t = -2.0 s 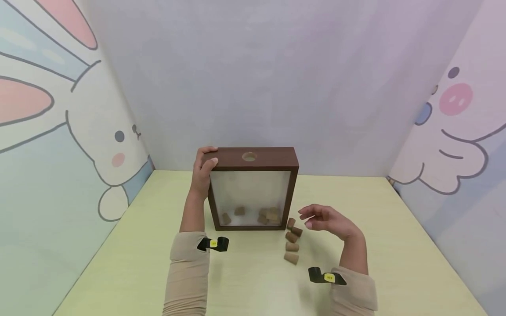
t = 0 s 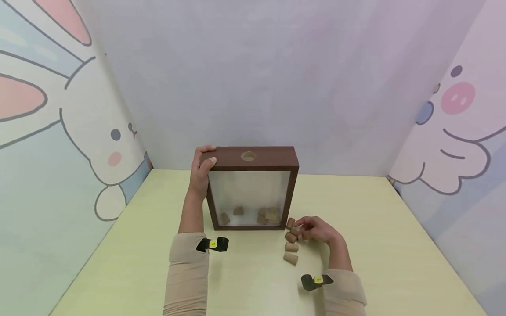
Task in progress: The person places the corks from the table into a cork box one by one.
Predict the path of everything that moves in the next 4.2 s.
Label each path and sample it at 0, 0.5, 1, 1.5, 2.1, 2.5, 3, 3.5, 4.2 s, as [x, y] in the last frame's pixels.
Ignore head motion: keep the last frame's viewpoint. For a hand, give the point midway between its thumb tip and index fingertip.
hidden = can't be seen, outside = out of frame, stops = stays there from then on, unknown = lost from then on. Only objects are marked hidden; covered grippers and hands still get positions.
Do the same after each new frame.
dark brown cork: [295, 231] [297, 234] [298, 234] [299, 227] [305, 194] [315, 178] [301, 155] [276, 148] [253, 148]
right hand: [299, 235] [300, 236] [301, 239] [302, 230] [309, 198] [319, 182] [306, 158] [276, 145] [253, 147]

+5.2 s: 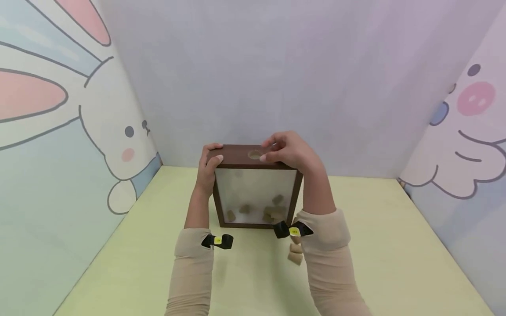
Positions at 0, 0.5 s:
right hand: [261, 154] [285, 172]

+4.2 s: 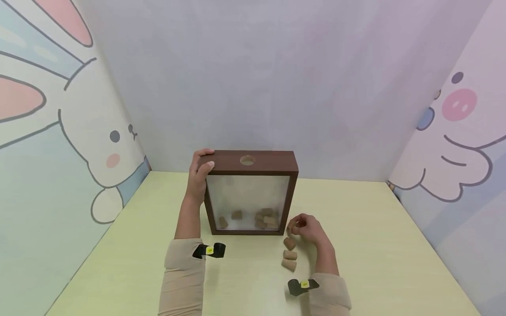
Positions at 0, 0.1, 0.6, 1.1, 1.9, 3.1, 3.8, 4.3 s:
brown cork: [291, 227] [292, 227] [303, 223] [305, 212] [314, 208] [301, 191] [289, 166] [271, 157]
right hand: [295, 231] [295, 230] [304, 228] [307, 218] [315, 211] [302, 193] [290, 167] [272, 155]

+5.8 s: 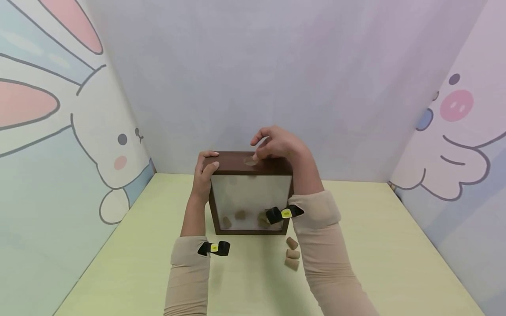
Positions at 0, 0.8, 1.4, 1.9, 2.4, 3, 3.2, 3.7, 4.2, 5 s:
brown cork: [292, 242] [292, 242] [292, 242] [292, 242] [292, 242] [292, 242] [293, 242] [293, 241] [294, 237] [301, 200]
right hand: [254, 151] [290, 184] [292, 208] [296, 219] [300, 226] [294, 240] [293, 242] [292, 246] [294, 240] [304, 204]

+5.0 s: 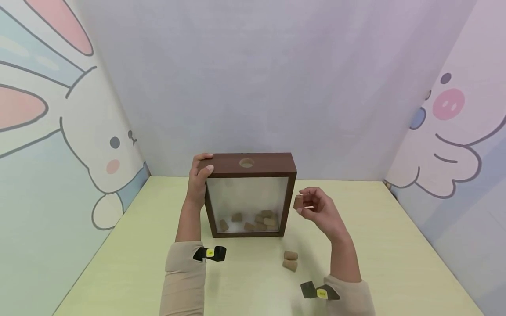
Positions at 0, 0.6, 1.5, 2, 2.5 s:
brown cork: [298, 202] [300, 190] [282, 166] [267, 158] [255, 157]
right hand: [301, 204] [303, 194] [284, 168] [267, 156] [255, 155]

